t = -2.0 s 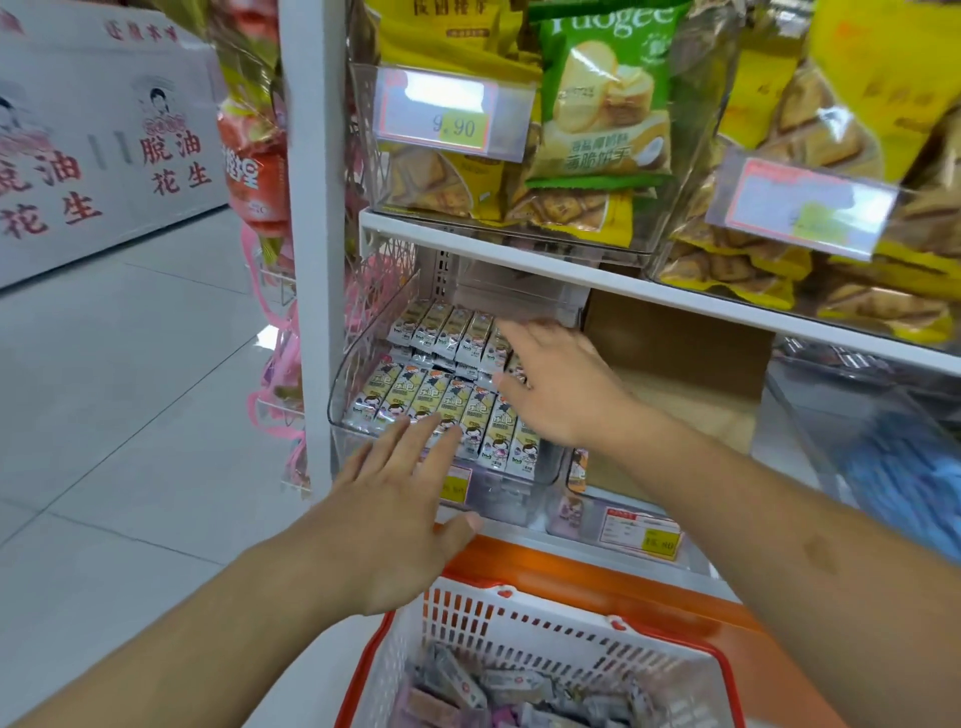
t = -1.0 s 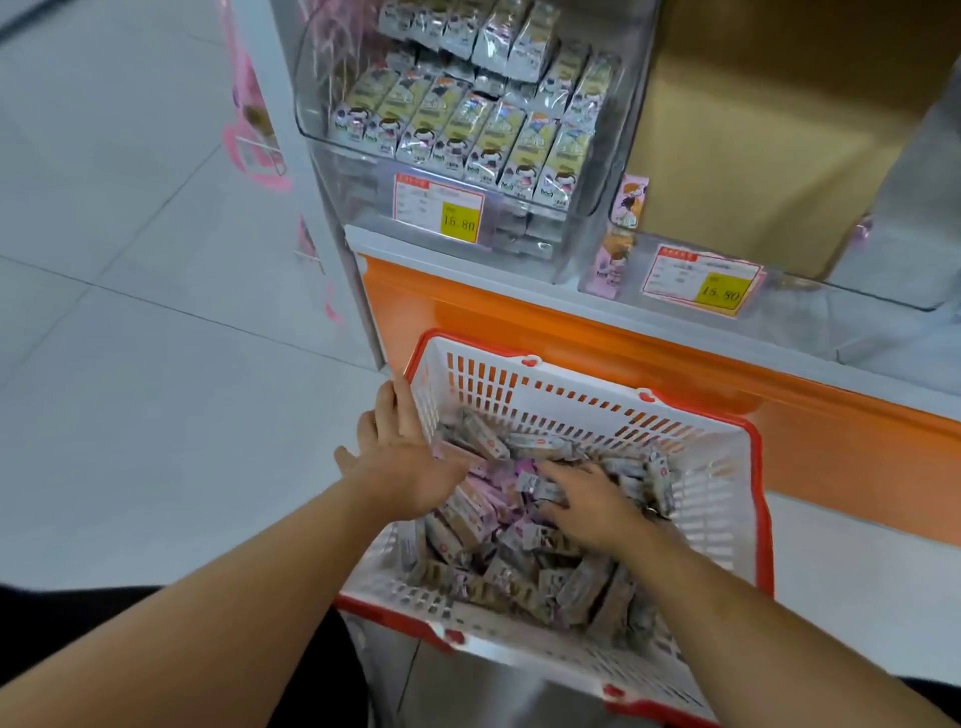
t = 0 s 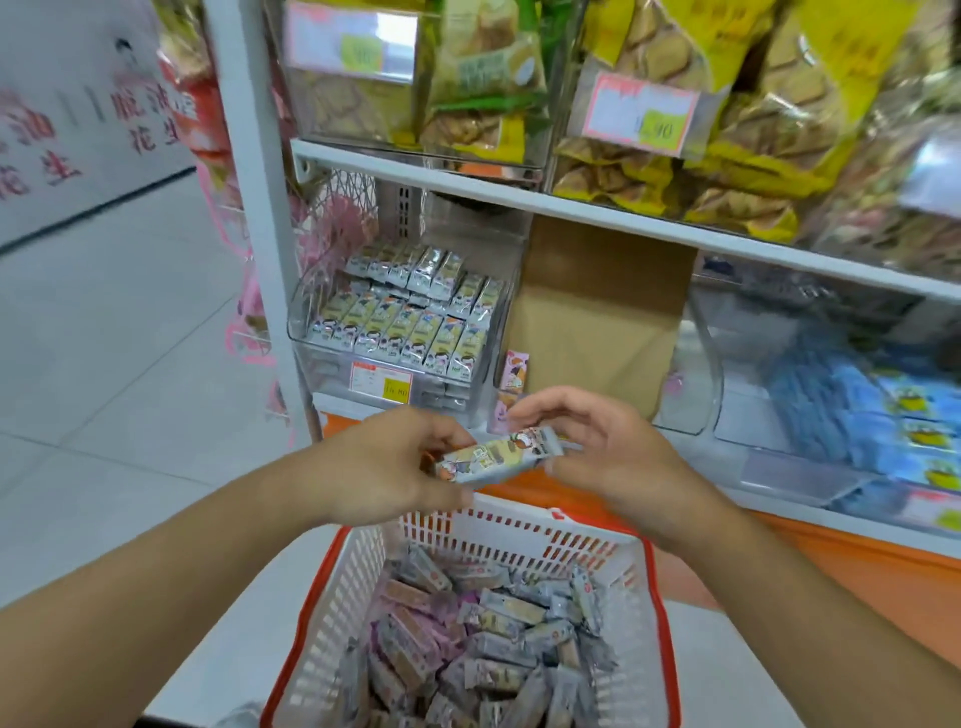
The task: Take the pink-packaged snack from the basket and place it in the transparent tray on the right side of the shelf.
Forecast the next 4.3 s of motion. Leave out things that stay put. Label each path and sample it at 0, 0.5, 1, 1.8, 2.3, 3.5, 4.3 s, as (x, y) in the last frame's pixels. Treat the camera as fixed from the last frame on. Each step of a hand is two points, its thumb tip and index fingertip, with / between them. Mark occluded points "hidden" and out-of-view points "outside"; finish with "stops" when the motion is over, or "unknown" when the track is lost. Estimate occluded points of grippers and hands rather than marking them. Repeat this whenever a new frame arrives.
silver and yellow snack bar: (497, 456) (482, 431) (457, 372) (468, 280) stops
silver and yellow snack bar: hidden hidden hidden hidden hidden (502, 580) (475, 453)
left hand: (472, 498)/(482, 468) (476, 434)/(479, 349) (463, 419)/(471, 323) (468, 290)/(478, 239) (468, 304)/(477, 280) (385, 542)/(346, 496) (483, 431)/(481, 375)
right hand: (548, 473)/(516, 422) (472, 453)/(481, 456) (473, 374)/(471, 375) (483, 413)/(496, 359) (495, 415)/(505, 358) (493, 559)/(492, 545) (477, 444)/(488, 436)

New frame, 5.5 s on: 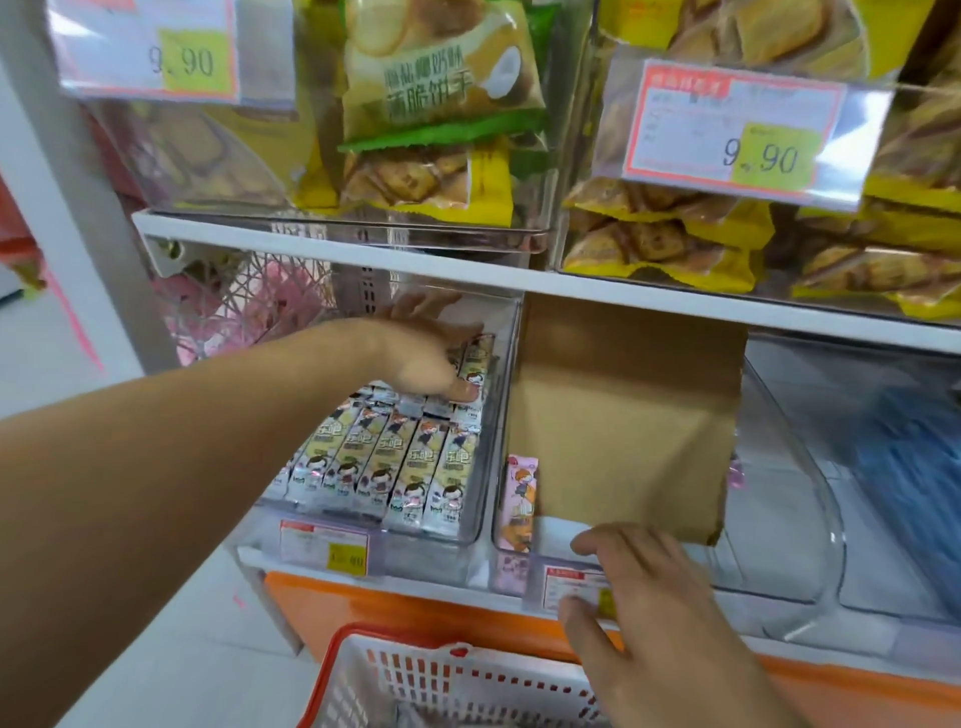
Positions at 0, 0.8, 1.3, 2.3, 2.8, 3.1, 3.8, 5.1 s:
silver and yellow snack bar: hidden hidden hidden outside outside outside (352, 722) (245, 424)
left hand: (477, 387)/(482, 319) (418, 514)/(419, 461) outside/(279, 709) outside/(283, 711) outside/(288, 712) outside/(340, 700) outside outside/(281, 715)
right hand: (563, 615)/(570, 575) (585, 641)/(581, 537) outside outside outside outside outside/(345, 604) (312, 703)/(315, 617)

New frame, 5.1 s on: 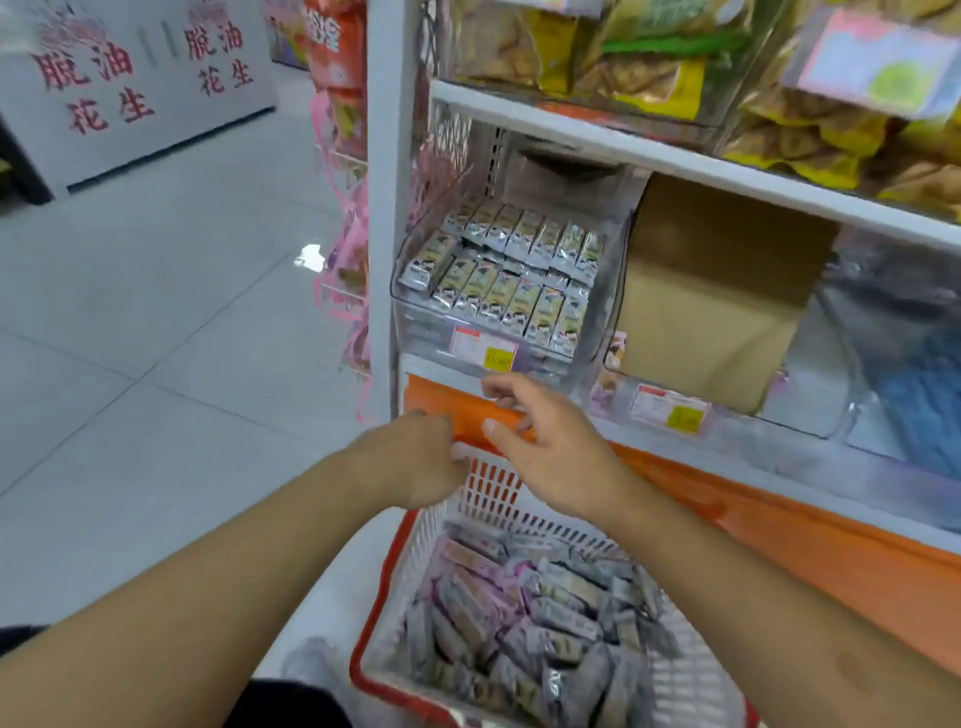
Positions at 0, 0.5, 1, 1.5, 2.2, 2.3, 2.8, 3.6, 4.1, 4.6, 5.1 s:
silver and yellow snack bar: hidden (462, 578) (476, 589) (559, 445) (598, 408) (587, 398) (461, 264) stops
silver and yellow snack bar: hidden hidden hidden hidden hidden hidden hidden hidden (421, 622) (446, 609) (547, 474)
left hand: (465, 460)/(446, 444) (462, 507)/(419, 467) (463, 504)/(418, 469) (527, 414)/(527, 465) (592, 383)/(583, 371) (576, 372)/(578, 367) (447, 370)/(423, 283) (474, 462)/(463, 429) (449, 493)/(419, 468) (450, 494)/(418, 469) (543, 406)/(531, 426)
right hand: (489, 420)/(485, 380) (449, 597)/(449, 538) (476, 608)/(467, 589) (565, 468)/(561, 433) (574, 453)/(598, 339) (563, 442)/(590, 329) (438, 274)/(484, 215) (510, 450)/(512, 434) (403, 643)/(427, 574) (441, 618)/(453, 609) (554, 486)/(545, 441)

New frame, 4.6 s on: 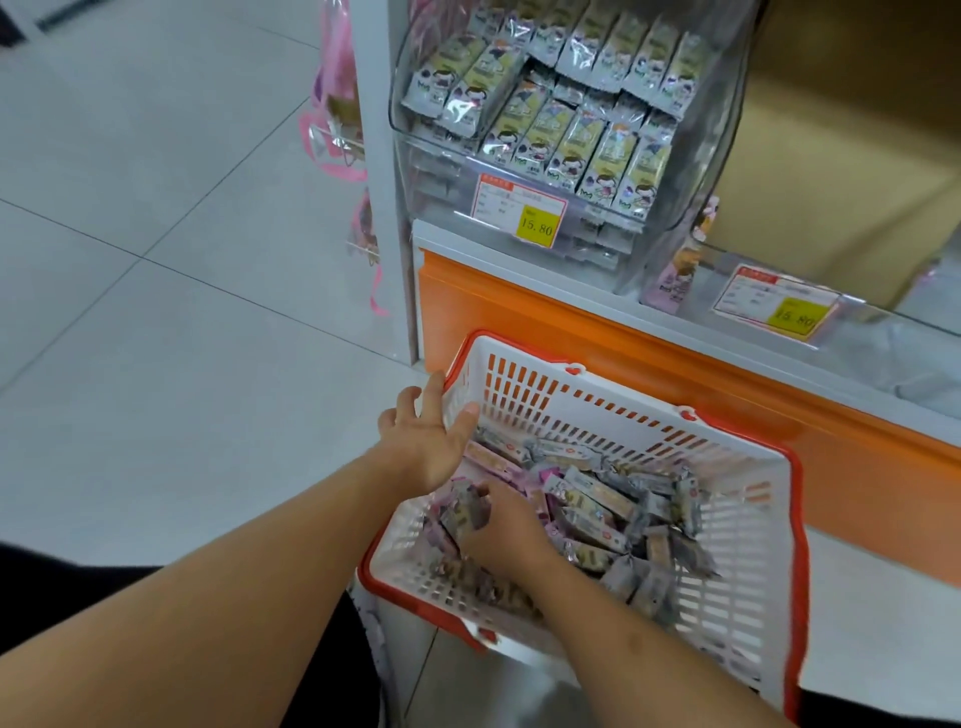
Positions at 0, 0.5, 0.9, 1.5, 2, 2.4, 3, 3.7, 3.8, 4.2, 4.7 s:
silver and yellow snack bar: (464, 515) (595, 386) (676, 361) (617, 131) (515, 100) stops
silver and yellow snack bar: hidden hidden hidden hidden hidden hidden (516, 566) (619, 380) (645, 336) (647, 300) (631, 159)
left hand: (471, 400)/(436, 370) (596, 297)/(575, 324) (717, 352)/(693, 367) (557, 130)/(543, 121) (508, 223)/(474, 125) (524, 313)/(504, 307) (493, 441)/(438, 368) (622, 342)/(585, 378) (655, 251)/(649, 328) (714, 250)/(687, 291) (545, 183)/(530, 128)
right hand: (459, 525)/(472, 516) (602, 402)/(595, 343) (735, 249)/(756, 195) (581, 163)/(648, 29) (487, 114)/(550, 30) (572, 262)/(578, 204) (528, 582)/(506, 556) (684, 366)/(690, 380) (720, 336)/(740, 364) (682, 322)/(730, 268) (597, 170)/(667, 36)

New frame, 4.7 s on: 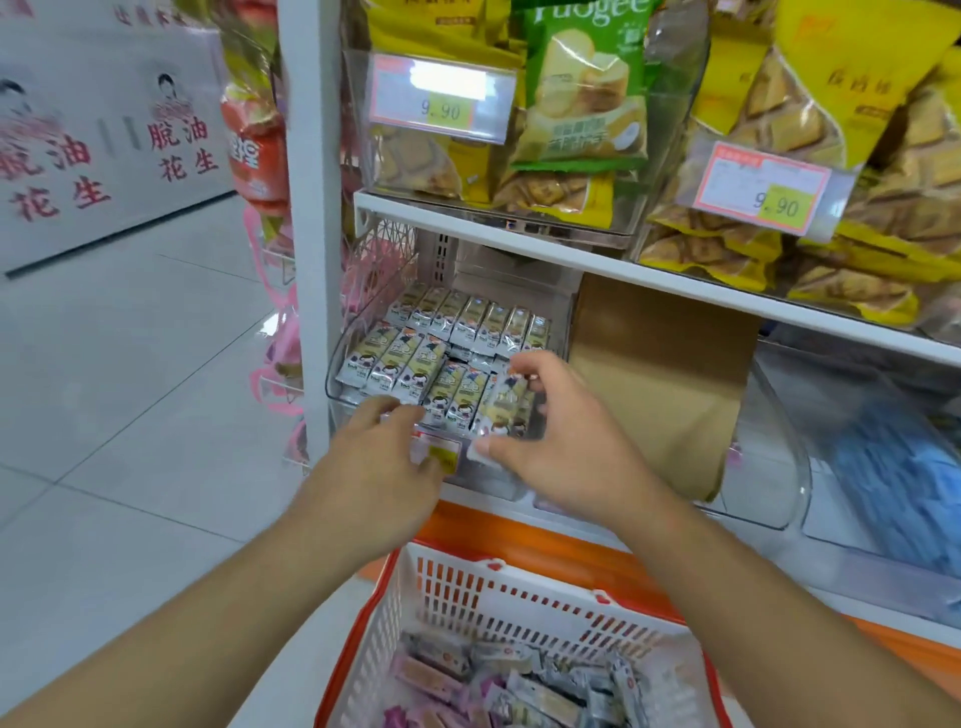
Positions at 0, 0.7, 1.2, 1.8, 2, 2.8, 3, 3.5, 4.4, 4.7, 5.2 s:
silver and yellow snack bar: (502, 413) (446, 380) stops
silver and yellow snack bar: hidden hidden hidden outside outside (515, 519) (511, 520) (483, 389) (470, 383) stops
left hand: (439, 443)/(427, 400) (433, 466)/(398, 399) (393, 621)/(357, 567) (403, 632)/(354, 594) (400, 627)/(347, 589) (529, 504)/(517, 517) (530, 496)/(522, 504) (429, 476)/(405, 395) (391, 632)/(356, 585) (395, 654)/(338, 615) (409, 640)/(347, 612)
right hand: (471, 439)/(504, 355) (434, 391)/(464, 329) (444, 708)/(437, 651) outside outside/(443, 714) (542, 555)/(553, 511) (514, 575)/(523, 449) (468, 411)/(493, 324) (475, 657)/(464, 603) outside outside

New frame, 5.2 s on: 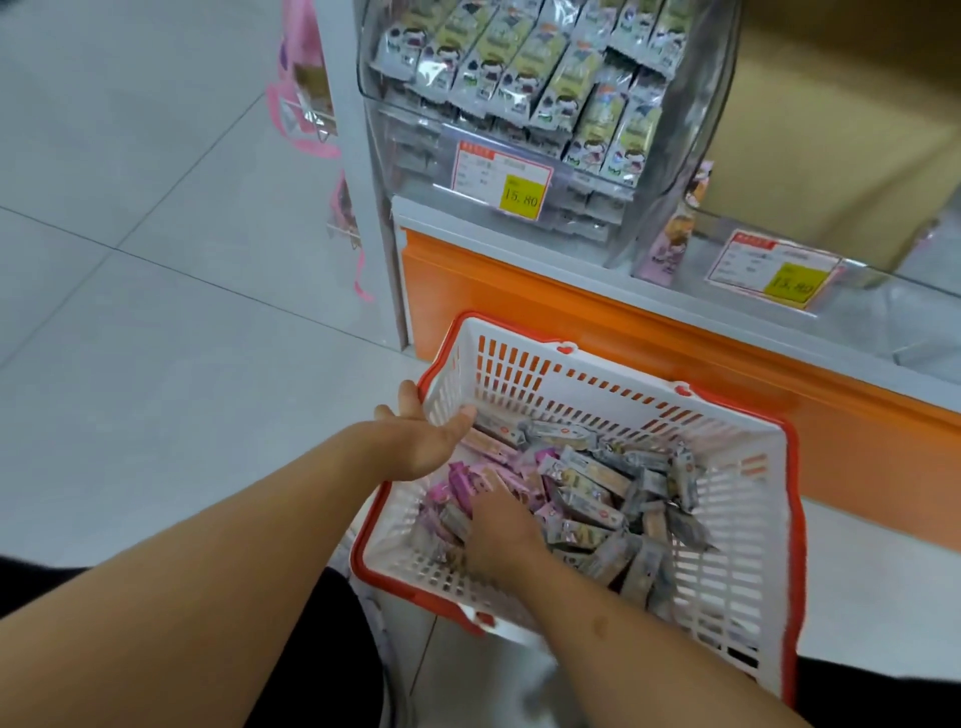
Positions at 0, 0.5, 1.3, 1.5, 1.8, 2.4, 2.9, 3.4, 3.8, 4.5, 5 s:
silver and yellow snack bar: hidden (550, 463) (696, 207) (684, 106) (619, 104) (611, 103) stops
silver and yellow snack bar: hidden hidden hidden hidden hidden hidden hidden (567, 514) (611, 429) (780, 239) (799, 186)
left hand: (471, 407)/(407, 379) (543, 392)/(506, 406) (710, 310)/(810, 79) (689, 199)/outside (640, 145)/(664, 9) (651, 106)/(649, 79) (481, 422)/(432, 359) (503, 423)/(433, 357) (547, 387)/(536, 371) (835, 269)/(807, 269) (780, 215)/(736, 128)
right hand: (476, 538)/(480, 528) (594, 487)/(552, 393) (715, 190)/(701, 203) (762, 159)/(785, 118) (768, 227)/(767, 205) (802, 248)/(796, 197) (616, 501)/(601, 464) (557, 513)/(575, 522) (615, 365)/(609, 387) (852, 169)/(830, 165) (831, 196)/(821, 187)

